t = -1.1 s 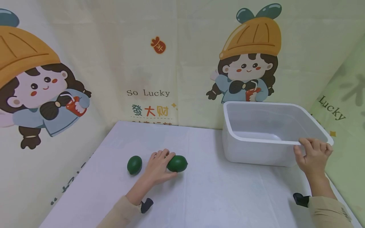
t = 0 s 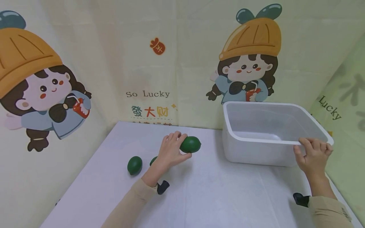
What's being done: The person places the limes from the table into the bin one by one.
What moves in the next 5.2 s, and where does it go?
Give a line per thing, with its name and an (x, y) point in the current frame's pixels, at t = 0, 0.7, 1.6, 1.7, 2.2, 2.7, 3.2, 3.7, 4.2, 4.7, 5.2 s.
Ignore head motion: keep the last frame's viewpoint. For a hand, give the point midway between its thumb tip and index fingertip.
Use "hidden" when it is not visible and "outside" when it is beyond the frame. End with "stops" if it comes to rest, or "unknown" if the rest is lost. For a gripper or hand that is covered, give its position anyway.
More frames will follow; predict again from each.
green lime: (190, 145) (199, 136) (213, 129) (214, 129) (221, 123) (228, 120) (233, 119) (239, 118) (242, 120) (246, 121) (248, 123)
left hand: (188, 146) (197, 137) (212, 130) (214, 129) (220, 124) (227, 121) (233, 119) (239, 119) (243, 120) (247, 121) (248, 123)

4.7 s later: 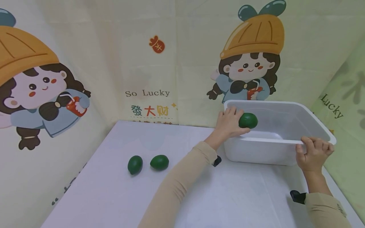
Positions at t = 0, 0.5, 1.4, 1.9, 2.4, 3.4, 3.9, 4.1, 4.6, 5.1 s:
left hand: (248, 121) (249, 123) (248, 121) (242, 121) (235, 122) (232, 126) (227, 130) (225, 132) (215, 135) (207, 139)

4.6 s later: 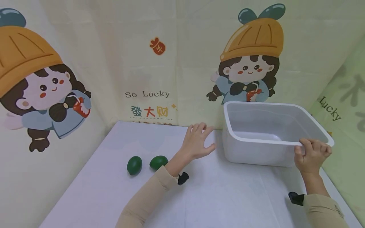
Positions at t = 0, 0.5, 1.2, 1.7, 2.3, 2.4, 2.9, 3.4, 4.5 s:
left hand: (214, 137) (207, 141) (194, 145) (183, 148) (174, 152) (172, 152) (165, 155) (160, 159) (156, 163)

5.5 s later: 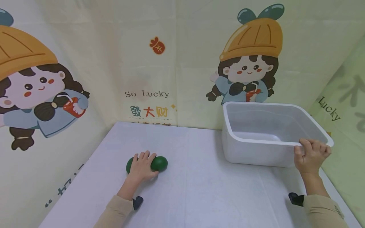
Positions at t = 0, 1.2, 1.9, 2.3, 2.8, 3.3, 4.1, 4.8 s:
green lime: (159, 163) (159, 165) (161, 164) (160, 157) (164, 152) (168, 152) (177, 144) (186, 131)
left hand: (155, 164) (155, 166) (157, 165) (156, 164) (159, 163) (163, 161) (173, 153) (184, 142)

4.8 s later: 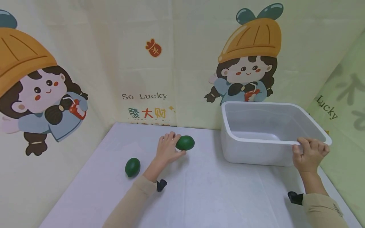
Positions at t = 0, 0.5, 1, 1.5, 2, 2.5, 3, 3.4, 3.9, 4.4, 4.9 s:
green lime: (185, 143) (190, 138) (199, 136) (206, 131) (216, 127) (225, 124) (236, 124) (242, 126) (248, 128) (256, 129) (256, 131)
left hand: (183, 145) (188, 140) (197, 136) (204, 132) (214, 126) (223, 122) (233, 120) (239, 122) (245, 125) (253, 126) (253, 127)

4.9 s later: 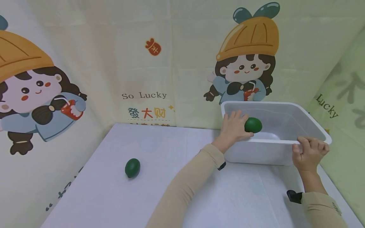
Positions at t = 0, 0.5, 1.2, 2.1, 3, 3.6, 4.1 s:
green lime: (253, 125) (254, 127) (257, 128) (270, 139) stops
left hand: (252, 125) (254, 127) (257, 128) (253, 124) (244, 123) (237, 126) (226, 129)

